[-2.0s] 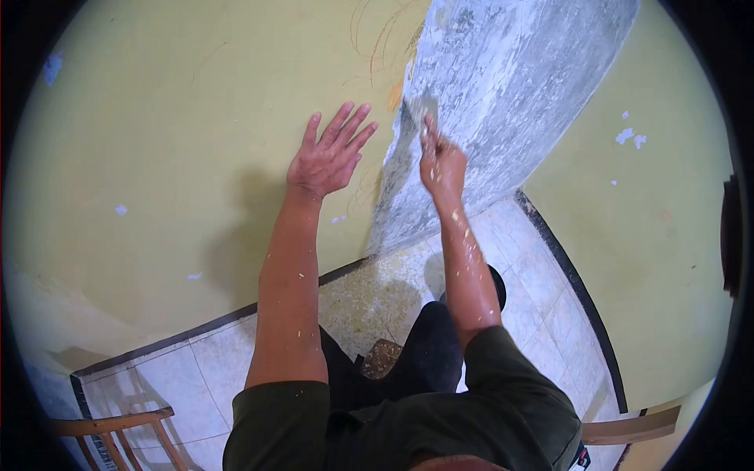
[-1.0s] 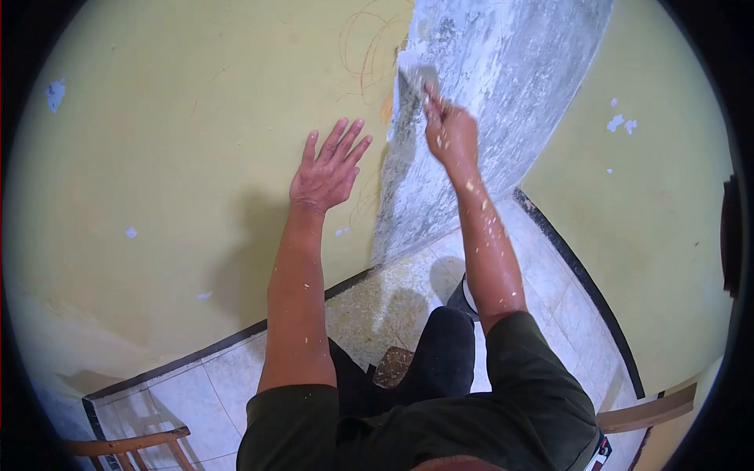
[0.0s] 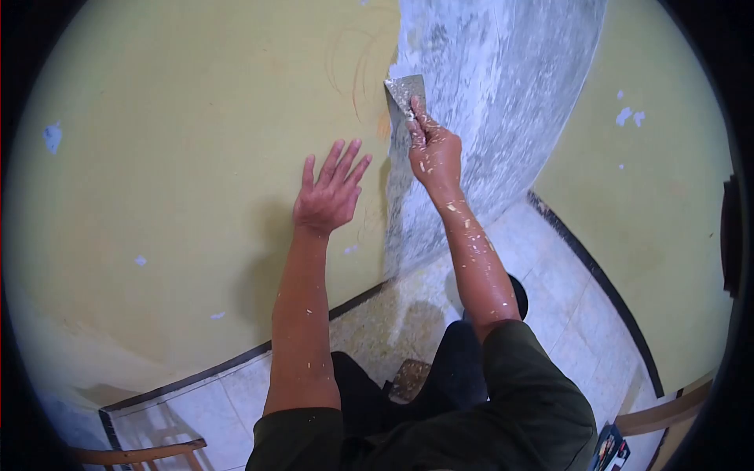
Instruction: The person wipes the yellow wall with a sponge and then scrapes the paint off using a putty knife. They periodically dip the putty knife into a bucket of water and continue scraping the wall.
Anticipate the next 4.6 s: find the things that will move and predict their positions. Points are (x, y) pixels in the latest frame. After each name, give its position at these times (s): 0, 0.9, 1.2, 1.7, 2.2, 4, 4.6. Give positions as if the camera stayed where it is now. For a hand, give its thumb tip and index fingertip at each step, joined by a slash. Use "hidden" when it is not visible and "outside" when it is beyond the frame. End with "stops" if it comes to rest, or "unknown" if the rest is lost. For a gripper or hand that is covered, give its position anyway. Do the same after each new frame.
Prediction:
metal putty knife: (411, 106) (416, 159) (416, 152) (424, 78) (429, 75) hidden hidden
right hand: (416, 141)/(415, 118) (420, 191)/(418, 159) (417, 169)/(417, 147) (430, 100)/(427, 82) (432, 96)/(429, 75) (489, 278)/(490, 273) (484, 268)/(486, 257)

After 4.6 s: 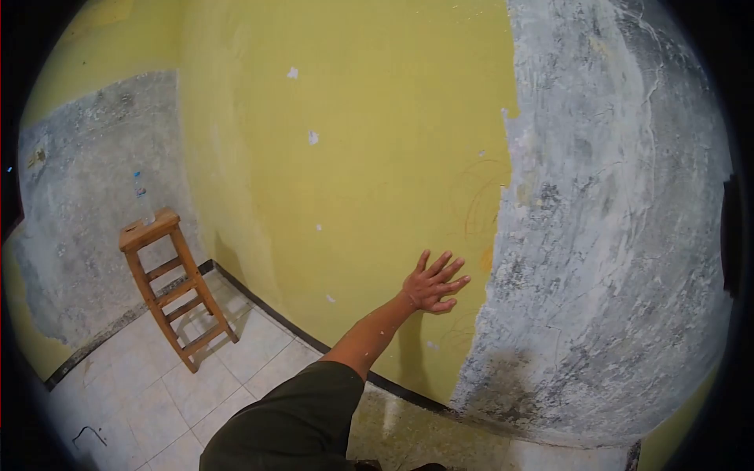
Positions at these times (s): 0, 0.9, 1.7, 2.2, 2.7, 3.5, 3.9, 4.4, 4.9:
metal putty knife: hidden (530, 258) (505, 209) (509, 204) (504, 181) (506, 209) (508, 197) (504, 152) outside
left hand: (455, 299)/(469, 276) (474, 228)/(467, 184) unknown
right hand: (508, 460)/(521, 455) (519, 288)/(529, 263) (504, 239)/(512, 219) (505, 231)/(515, 215) (501, 215)/(511, 200) (507, 228)/(515, 210) (506, 220)/(516, 203) (505, 187)/(514, 170) outside

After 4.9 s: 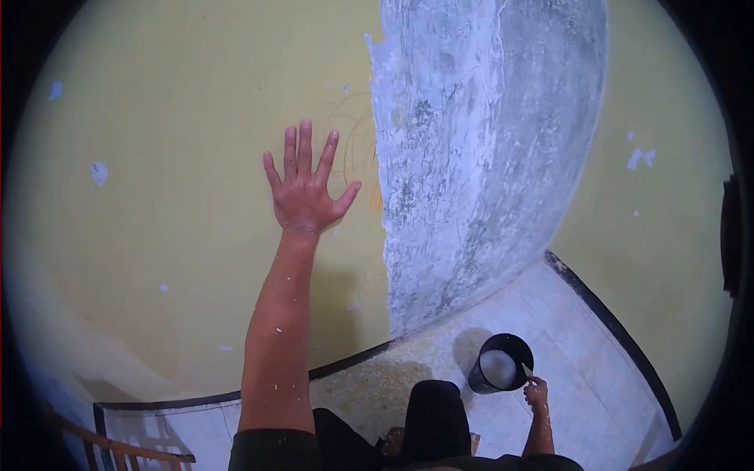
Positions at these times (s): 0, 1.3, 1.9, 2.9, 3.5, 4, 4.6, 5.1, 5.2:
metal putty knife: (529, 374) (522, 312) (401, 103) (397, 94) (398, 93) (398, 48) (405, 34) (428, 146) (450, 253)
right hand: (525, 385)/(526, 375) (526, 338)/(522, 322) (417, 130)/(408, 109) (414, 118)/(405, 100) (414, 113)/(405, 96) (417, 74)/(410, 61) (423, 61)/(417, 47) (443, 174)/(442, 175) (464, 269)/(462, 265)

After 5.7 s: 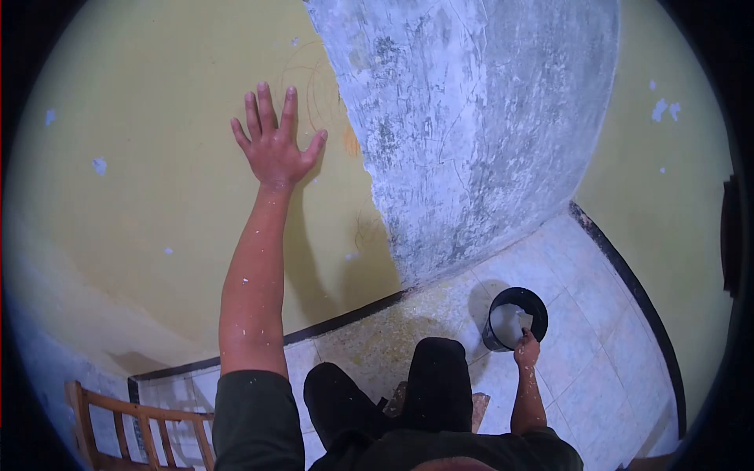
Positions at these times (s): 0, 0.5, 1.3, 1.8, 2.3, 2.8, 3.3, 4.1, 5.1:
left hand: (323, 131)/(295, 90) (383, 331)/(385, 313) (482, 306)/(498, 299) (423, 380)/(424, 366) outside/(582, 464) outside outside/(478, 458) (304, 135)/(282, 105) (304, 137)/(279, 104)

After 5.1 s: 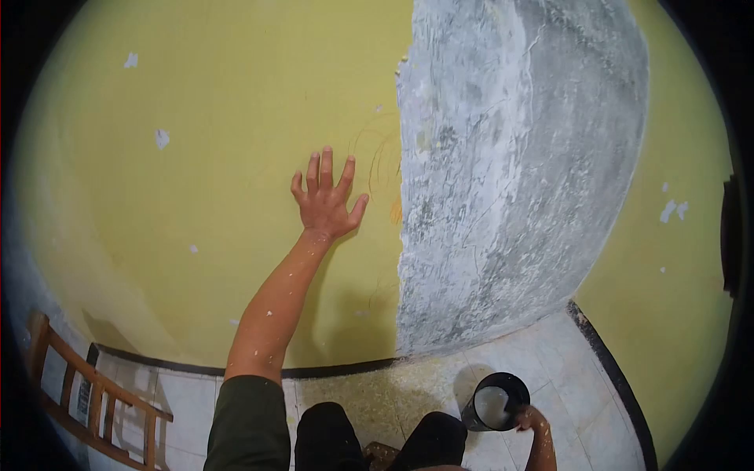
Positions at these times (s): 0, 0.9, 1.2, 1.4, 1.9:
metal putty knife: (514, 407) (418, 106) (411, 93) (409, 56) (414, 91)
left hand: (361, 194)/(350, 159) (328, 146)/(313, 103) (328, 149)/(313, 104) unknown
right hand: (516, 416)/(515, 413) (429, 130)/(424, 112) (420, 116)/(416, 104) (419, 81)/(418, 70) (423, 102)/(420, 93)

